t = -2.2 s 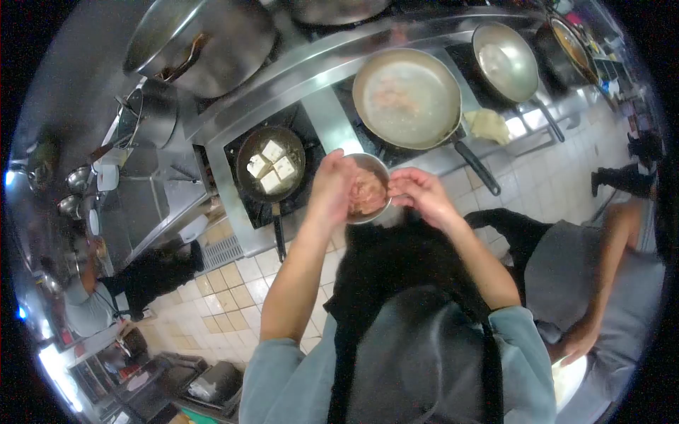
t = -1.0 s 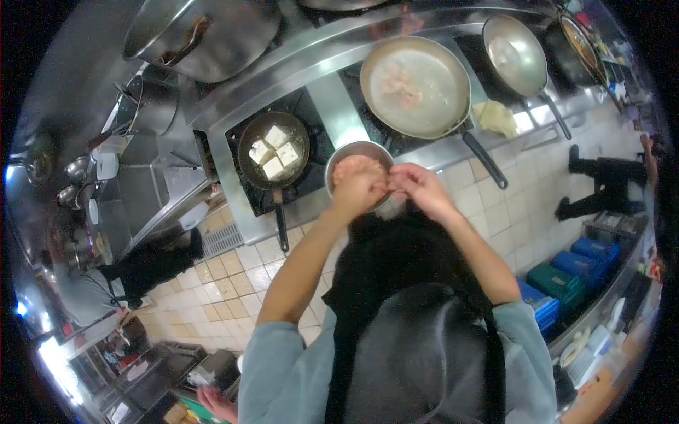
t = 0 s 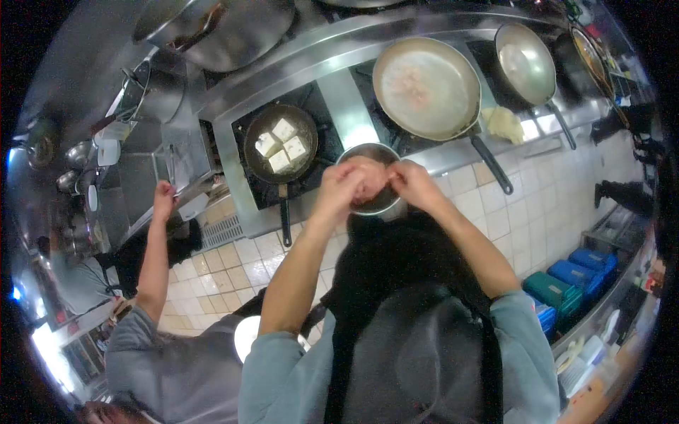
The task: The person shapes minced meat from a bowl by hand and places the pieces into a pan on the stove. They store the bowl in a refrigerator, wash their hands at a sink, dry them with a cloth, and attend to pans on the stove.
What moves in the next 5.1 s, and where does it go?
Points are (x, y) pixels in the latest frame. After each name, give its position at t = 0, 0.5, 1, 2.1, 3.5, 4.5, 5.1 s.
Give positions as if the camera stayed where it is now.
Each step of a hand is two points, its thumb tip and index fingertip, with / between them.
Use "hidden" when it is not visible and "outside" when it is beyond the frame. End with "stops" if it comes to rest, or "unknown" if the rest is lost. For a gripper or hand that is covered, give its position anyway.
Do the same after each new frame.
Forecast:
left hand: (369, 171)/(373, 175) (367, 198)/(367, 194) (360, 221)/(365, 212) (371, 182)/(366, 162) (404, 151)/(401, 138) (413, 182)/(412, 162) (369, 132)/(368, 125)
right hand: (394, 178)/(390, 172) (387, 175)/(386, 170) (362, 169)/(357, 159) (376, 169)/(368, 150) (433, 157)/(419, 158) (412, 157)/(397, 160) (427, 158)/(402, 163)

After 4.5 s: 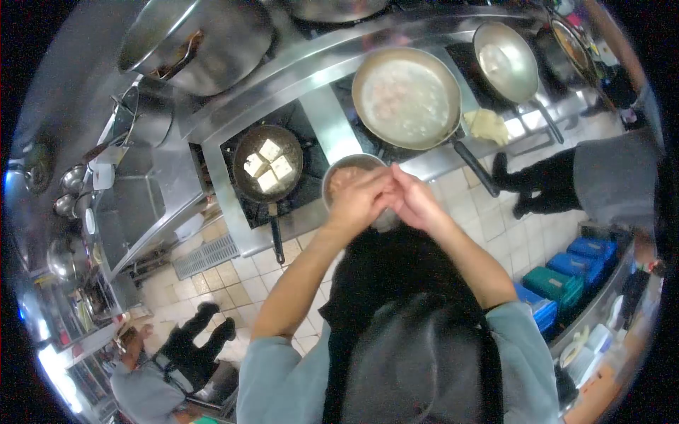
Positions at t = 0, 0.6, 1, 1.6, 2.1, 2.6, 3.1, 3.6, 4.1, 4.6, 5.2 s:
left hand: (394, 194)/(393, 175) (349, 149)/(347, 142) (401, 105)/(400, 116) (348, 149)/(347, 139) (352, 190)/(353, 181) (344, 183)/(346, 177) (347, 180)/(343, 168) (346, 195)/(347, 189) (355, 197)/(354, 185) (321, 183)/(336, 190) (316, 181)/(338, 180)
right hand: (394, 170)/(379, 173) (407, 170)/(383, 177) (435, 176)/(420, 174) (407, 185)/(397, 180) (363, 202)/(357, 185) (366, 200)/(361, 172) (364, 200)/(359, 173) (366, 193)/(360, 193) (358, 191)/(352, 190) (368, 184)/(361, 179) (348, 198)/(341, 197)

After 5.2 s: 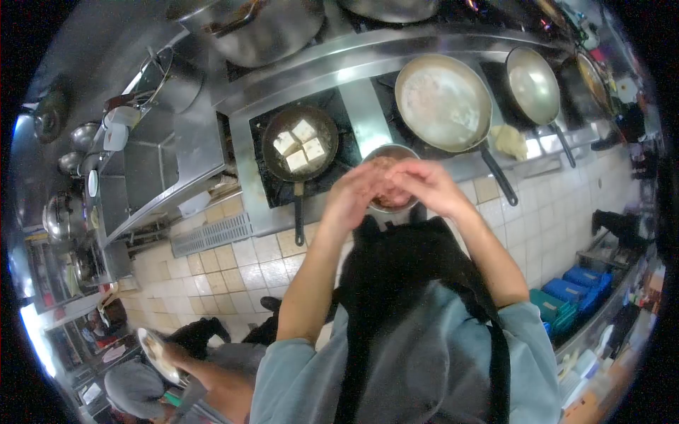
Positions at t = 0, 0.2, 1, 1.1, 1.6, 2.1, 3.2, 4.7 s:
steel bowl of minced meat: (390, 178) (390, 178) (390, 178) (390, 178) (390, 178) (390, 178) (371, 212) (283, 413)
left hand: (358, 162)/(378, 165) (359, 163)/(384, 165) (380, 187)/(379, 196) (375, 179)/(369, 191) (407, 134)/(413, 141) (482, 188)/(472, 151) (367, 234)/(369, 231) (299, 419)/(298, 413)
right hand: (396, 179)/(388, 178) (400, 173)/(392, 171) (415, 164)/(407, 163) (405, 171)/(397, 171) (453, 187)/(446, 186) (468, 157)/(448, 161) (472, 130)/(462, 130) (271, 345)/(269, 337)

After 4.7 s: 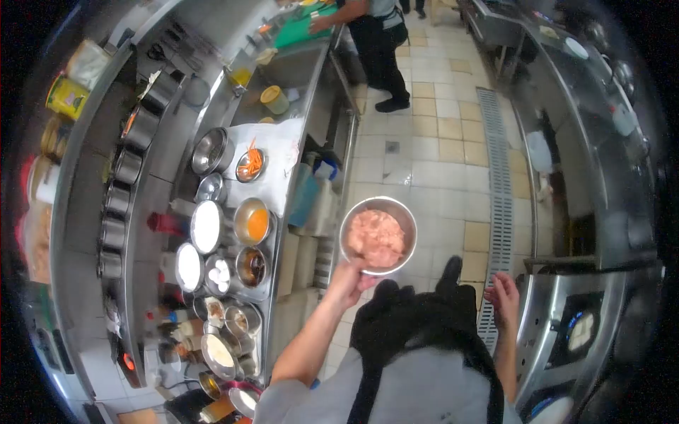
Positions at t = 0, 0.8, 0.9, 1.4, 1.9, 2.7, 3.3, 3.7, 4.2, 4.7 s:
steel bowl of minced meat: (378, 235) (323, 174) (317, 164) (296, 114) (281, 92) (269, 51) (283, 32) (271, 34) stops
curved steel faucet: hidden (234, 85) (234, 85) (234, 85) (234, 85) (234, 85) (236, 80) (236, 72) (229, 67) (229, 67)
left hand: (366, 261)/(371, 258) (327, 194)/(331, 192) (320, 184)/(323, 182) (294, 128)/(297, 130) (285, 107)/(287, 109) (268, 57)/(268, 63) (248, 88)/(250, 94) (245, 90)/(246, 90) (246, 87)/(250, 86) (246, 86)/(246, 91)
right hand: (498, 281)/(498, 274) (398, 110)/(396, 108) (385, 118)/(382, 116) (341, 88)/(338, 88) (296, 73)/(289, 77) (287, 48)/(284, 46) (296, 30)/(297, 29) (289, 40)/(292, 45) (253, 71)/(258, 77) (247, 84)/(249, 91)

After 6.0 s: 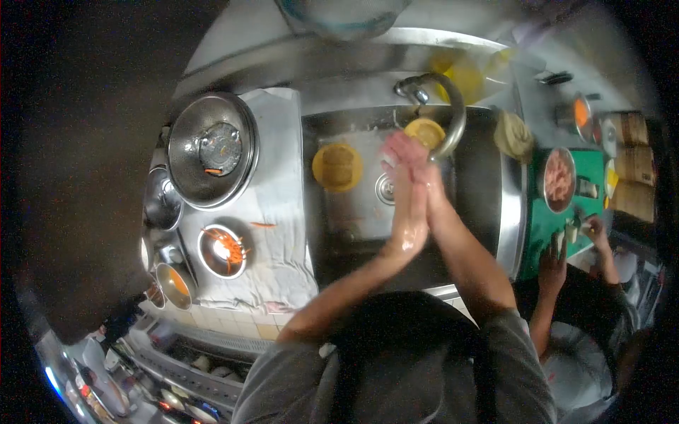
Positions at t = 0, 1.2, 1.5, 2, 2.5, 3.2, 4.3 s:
curved steel faucet: (456, 109) (456, 109) (456, 109) (456, 109) (456, 109) (440, 115) (413, 104)
left hand: (396, 170)/(400, 151) (435, 183)/(414, 146) (417, 147)/(402, 117) (403, 179)/(411, 160) (438, 118)/(437, 111) (426, 114)/(426, 112) (530, 200)/(513, 173)
right hand: (415, 145)/(396, 133) (405, 136)/(389, 123) (427, 145)/(404, 135) (410, 129)/(388, 119) (447, 141)/(434, 124) (433, 164)/(421, 153) (466, 251)/(458, 241)

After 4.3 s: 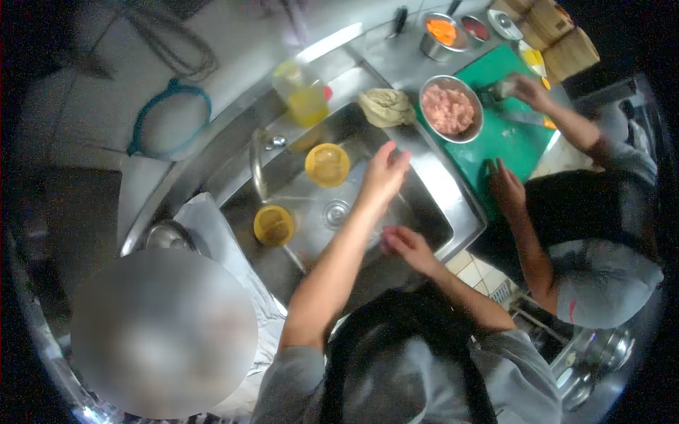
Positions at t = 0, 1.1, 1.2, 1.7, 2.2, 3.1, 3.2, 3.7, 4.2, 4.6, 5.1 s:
steel bowl of minced meat: (451, 108) (455, 279) (474, 295) (546, 307) (576, 298) (607, 278) (610, 276) (623, 256) (631, 234) (635, 225) (636, 215)
left hand: (409, 156)/(388, 143) (437, 294)/(433, 288) (460, 310)/(455, 303) (541, 313)/(535, 308) (577, 298)/(569, 297) (605, 282)/(602, 278) (609, 278)/(606, 275) (623, 258)/(619, 256) (630, 239)/(627, 238) (633, 228)/(631, 227) (635, 219)/(632, 217)
right hand: (390, 236)/(384, 231) (501, 334)/(499, 326) (509, 339)/(507, 331) (535, 351)/(533, 347) (546, 360)/(545, 357) (593, 315)/(591, 312) (594, 314)/(592, 311) (609, 288)/(607, 285) (624, 245)/(622, 241) (624, 240)/(622, 237) (632, 215)/(630, 212)

